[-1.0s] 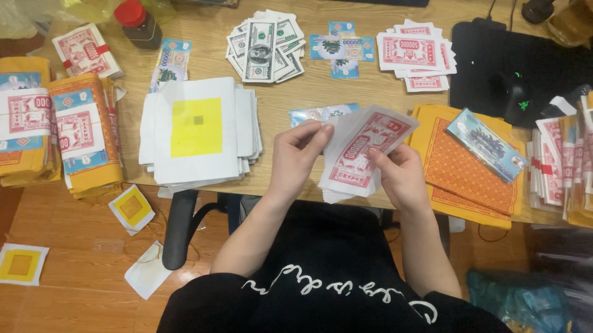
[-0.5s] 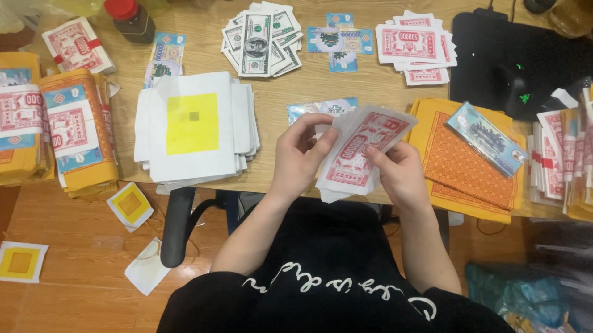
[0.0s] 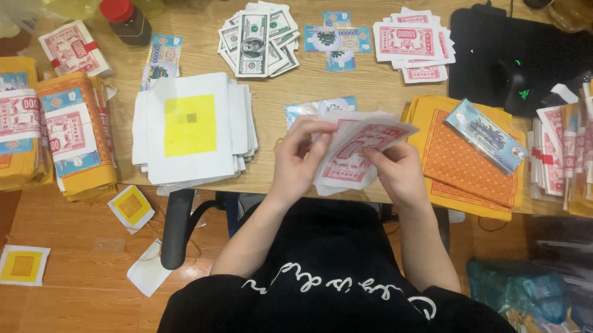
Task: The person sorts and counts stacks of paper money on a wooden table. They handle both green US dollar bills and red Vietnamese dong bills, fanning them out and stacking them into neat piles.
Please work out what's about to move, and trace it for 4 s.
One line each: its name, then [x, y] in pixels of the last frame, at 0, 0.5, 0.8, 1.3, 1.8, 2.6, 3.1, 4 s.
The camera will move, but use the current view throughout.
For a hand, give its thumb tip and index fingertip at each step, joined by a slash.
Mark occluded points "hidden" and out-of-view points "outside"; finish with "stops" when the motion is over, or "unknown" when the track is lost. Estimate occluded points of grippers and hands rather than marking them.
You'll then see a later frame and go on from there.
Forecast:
stack of red-and-white paper bills: [358, 151] [362, 163] [358, 163] [304, 130] [310, 118] [345, 140] [346, 142] [318, 94]
small batch of red-and-white paper bills: hidden hidden hidden [444, 10] [421, 30] [412, 30] stops
left hand: [331, 136]/[332, 121] [350, 178]/[358, 166] [343, 175]/[355, 165] [296, 126]/[296, 130] [303, 124]/[300, 121] [315, 116]/[316, 115] [313, 114]/[325, 117] [306, 107]/[298, 83]
right hand: [362, 152]/[364, 136] [403, 159]/[375, 102] [362, 146]/[357, 111] [472, 15]/[473, 15] [448, 38]/[457, 43] [341, 132]/[341, 125] [348, 132]/[342, 123] [324, 104]/[326, 83]

